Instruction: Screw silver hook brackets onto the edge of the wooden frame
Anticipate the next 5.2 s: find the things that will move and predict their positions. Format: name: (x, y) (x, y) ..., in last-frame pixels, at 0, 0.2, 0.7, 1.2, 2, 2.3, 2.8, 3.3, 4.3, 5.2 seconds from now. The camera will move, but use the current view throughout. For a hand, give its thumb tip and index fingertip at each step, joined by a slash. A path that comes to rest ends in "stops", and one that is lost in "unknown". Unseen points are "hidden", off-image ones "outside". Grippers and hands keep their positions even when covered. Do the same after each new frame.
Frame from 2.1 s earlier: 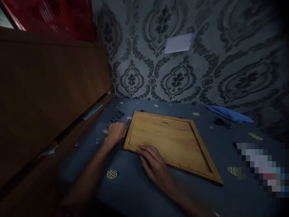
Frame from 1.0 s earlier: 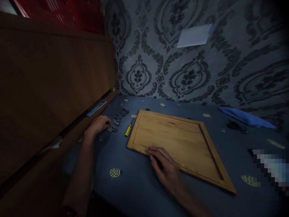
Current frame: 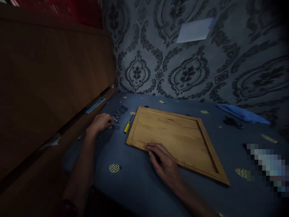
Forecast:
silver hook bracket: (112, 125) (111, 126) (121, 127) (145, 141) (149, 143) (148, 143) (149, 143) (150, 146) (151, 146) (139, 132)
left hand: (114, 123)/(113, 120) (114, 124)/(113, 121) (123, 128)/(121, 129) (147, 136)/(145, 134) (152, 151)/(152, 138) (152, 153)/(151, 138) (150, 150)/(149, 137) (151, 152)/(152, 139) (152, 158)/(155, 139) (143, 141)/(141, 127)
right hand: (150, 152)/(145, 149) (150, 152)/(144, 150) (149, 152)/(144, 147) (145, 151)/(141, 150) (151, 152)/(142, 146) (151, 154)/(141, 147) (152, 149)/(149, 148) (151, 151)/(154, 142) (150, 149)/(151, 139) (153, 144)/(149, 140)

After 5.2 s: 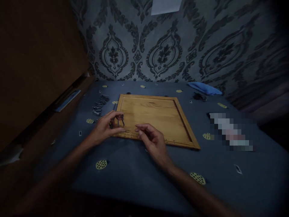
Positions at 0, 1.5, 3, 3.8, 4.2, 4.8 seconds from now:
silver hook bracket: (122, 121) (116, 137) (122, 133) stops
left hand: (127, 130)/(124, 116) (119, 146)/(120, 133) (126, 142)/(125, 129) (125, 141)/(125, 129) (125, 141)/(125, 130) (123, 140)/(124, 129)
right hand: (137, 131)/(133, 127) (124, 138)/(120, 134) (128, 137)/(119, 133) (130, 137)/(121, 133) stops

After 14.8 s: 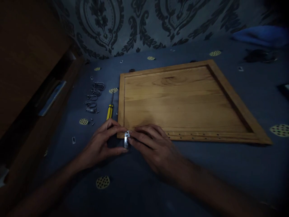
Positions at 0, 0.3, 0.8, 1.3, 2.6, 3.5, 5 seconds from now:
right hand: (136, 144)/(126, 140) (137, 144)/(125, 141) (137, 144)/(127, 140) (143, 137)/(129, 133) (138, 140)/(127, 136) stops

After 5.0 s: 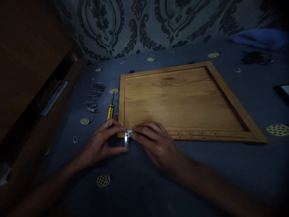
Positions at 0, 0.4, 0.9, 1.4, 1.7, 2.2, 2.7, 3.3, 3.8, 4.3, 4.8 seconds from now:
small screw: hidden hidden hidden hidden hidden hidden (96, 113) (124, 122) (126, 126) (125, 130) (124, 132)
right hand: (138, 138)/(127, 136) (138, 139)/(126, 135) (138, 138)/(126, 136) (106, 120)/(107, 126) (95, 117)/(92, 117) (94, 117)/(91, 119) (91, 111)/(99, 108) (119, 125)/(126, 124) (126, 128)/(127, 127) (127, 131)/(125, 132) (125, 133)/(121, 134)

